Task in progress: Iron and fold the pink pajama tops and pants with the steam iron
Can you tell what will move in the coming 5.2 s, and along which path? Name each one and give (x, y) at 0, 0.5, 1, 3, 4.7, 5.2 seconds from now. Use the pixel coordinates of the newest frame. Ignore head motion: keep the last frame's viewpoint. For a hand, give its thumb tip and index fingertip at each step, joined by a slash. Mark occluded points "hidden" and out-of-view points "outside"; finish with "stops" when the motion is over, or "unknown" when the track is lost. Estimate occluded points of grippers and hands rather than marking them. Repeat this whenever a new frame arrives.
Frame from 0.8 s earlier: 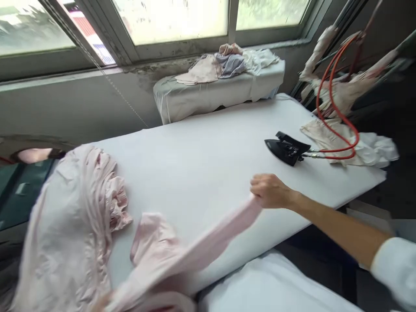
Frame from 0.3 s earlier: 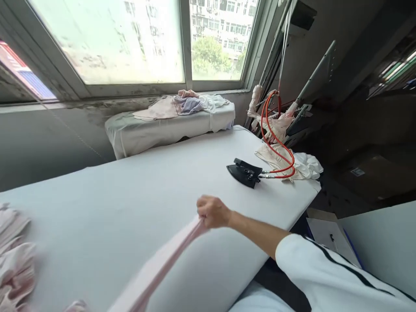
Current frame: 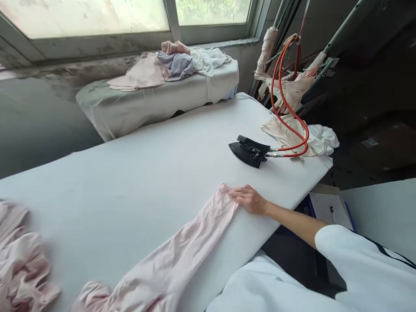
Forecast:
pink pajama top: (156, 277) (184, 236) (158, 268) (153, 183) (49, 90) (159, 214)
black steam iron: (249, 153) (244, 146) (232, 197) (268, 162) stops
right hand: (240, 196)/(234, 200) (241, 146)/(240, 139) (229, 197)/(238, 193) (198, 181)/(200, 170) outside (251, 203)/(260, 210)

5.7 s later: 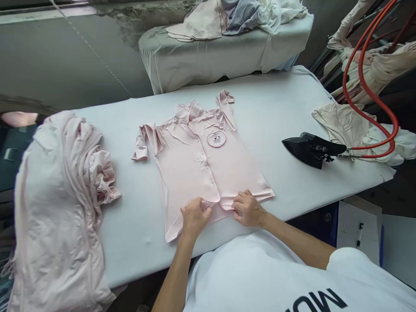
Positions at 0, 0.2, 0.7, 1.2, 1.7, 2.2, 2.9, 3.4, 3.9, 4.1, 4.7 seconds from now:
pink pajama top: (203, 165) (203, 168) (202, 168) (199, 162) (196, 155) (205, 170) (195, 164) (195, 164) (195, 166) (195, 170) (203, 168)
black steam iron: (310, 150) (310, 150) (310, 150) (310, 150) (299, 140) (241, 156) (267, 193) (205, 138) (217, 142) (229, 199) (278, 179)
left hand: (207, 210)/(209, 208) (200, 227)/(195, 219) (226, 228)/(222, 208) (234, 216)/(235, 204) (269, 196)/(274, 183) (169, 233)/(156, 227) (163, 241)/(149, 239) unknown
right hand: (236, 214)/(232, 214) (228, 226)/(228, 224) (260, 189)/(267, 194) (252, 189)/(255, 173) (298, 144)/(301, 138) (227, 153)/(241, 153) (257, 194)/(272, 197) (190, 125)/(206, 131) (203, 133)/(217, 139) (216, 197)/(230, 198) (273, 167)/(282, 175)

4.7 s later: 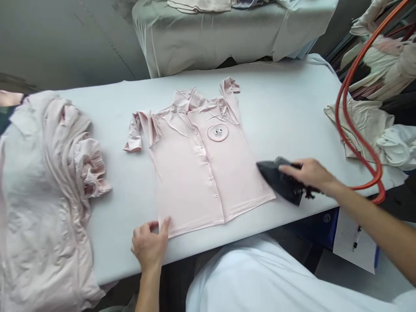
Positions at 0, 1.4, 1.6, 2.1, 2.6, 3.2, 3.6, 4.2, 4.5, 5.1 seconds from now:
pink pajama top: (203, 165) (213, 213) (207, 214) (206, 216) (205, 222) (204, 218) (204, 219) (205, 215) (204, 219) (203, 224)
black steam iron: (283, 180) (312, 130) stops
left hand: (167, 219)/(159, 225) (145, 195)/(137, 192) (196, 161)/(194, 163) (187, 175)/(188, 173) (180, 183)/(182, 185) (182, 167)/(182, 176) (185, 175)/(193, 175) (185, 172)/(195, 171) (186, 174)/(187, 175) (164, 200)/(161, 203)
right hand: (281, 168)/(289, 177) (277, 152)/(276, 160) (213, 159)/(215, 160) (219, 169)/(223, 173) (231, 179)/(230, 174) (229, 161)/(232, 166) (227, 169)/(223, 171) (226, 165)/(217, 166) (225, 164)/(220, 163) (184, 182)/(189, 164)

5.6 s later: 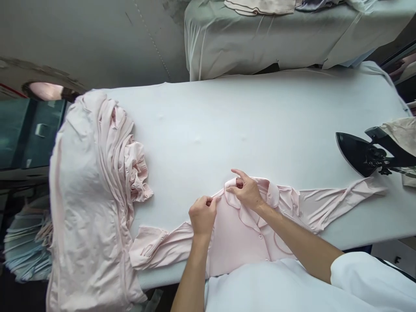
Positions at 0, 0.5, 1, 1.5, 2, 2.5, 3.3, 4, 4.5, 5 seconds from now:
pink pajama top: (240, 232) (253, 227) (292, 206) (286, 195) (281, 198) (280, 218) (273, 212) (252, 217) (244, 206) (238, 224)
black steam iron: (367, 153) (367, 153) (367, 153) (367, 153) (367, 153) (367, 153) (366, 150) (269, 187) (254, 174) (256, 208)
left hand: (218, 195)/(215, 202) (251, 194)/(242, 190) (284, 177)/(277, 177) (275, 166)/(275, 174) (258, 155)/(273, 169) (259, 168)/(254, 166) (258, 169)/(252, 168) (249, 168)/(244, 171) (223, 166)/(222, 168) (228, 181)/(231, 183)
right hand: (228, 187)/(229, 170) (335, 187)/(337, 191) (308, 177)/(308, 182) (297, 173)/(300, 177) (277, 177)/(296, 182) (299, 184)/(302, 190) (374, 131)/(376, 143) (267, 179)/(274, 186) (250, 188)/(257, 181) (248, 222)/(263, 224)

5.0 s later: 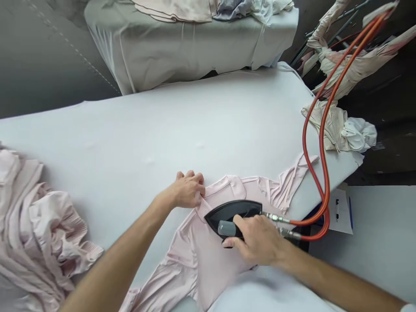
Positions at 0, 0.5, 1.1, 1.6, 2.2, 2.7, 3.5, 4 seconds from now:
pink pajama top: (218, 247) (216, 247) (232, 246) (237, 240) (237, 228) (236, 229) (237, 234) (237, 234)
black steam iron: (233, 218) (198, 202) (236, 213) (239, 186) (261, 148) (265, 146) (265, 190) (264, 203)
left hand: (198, 200)/(202, 201) (172, 180)/(170, 179) (200, 192)/(194, 199) (223, 222)/(215, 237) (245, 234)/(241, 229) (245, 232)/(250, 233) (232, 247)/(229, 244) (233, 268)/(231, 268)
right hand: (228, 239)/(243, 233) (172, 217)/(195, 207) (228, 221)/(238, 211) (235, 201)/(244, 192) (254, 169)/(253, 162) (252, 219)/(257, 219) (268, 204)/(274, 193) (261, 211)/(267, 201)

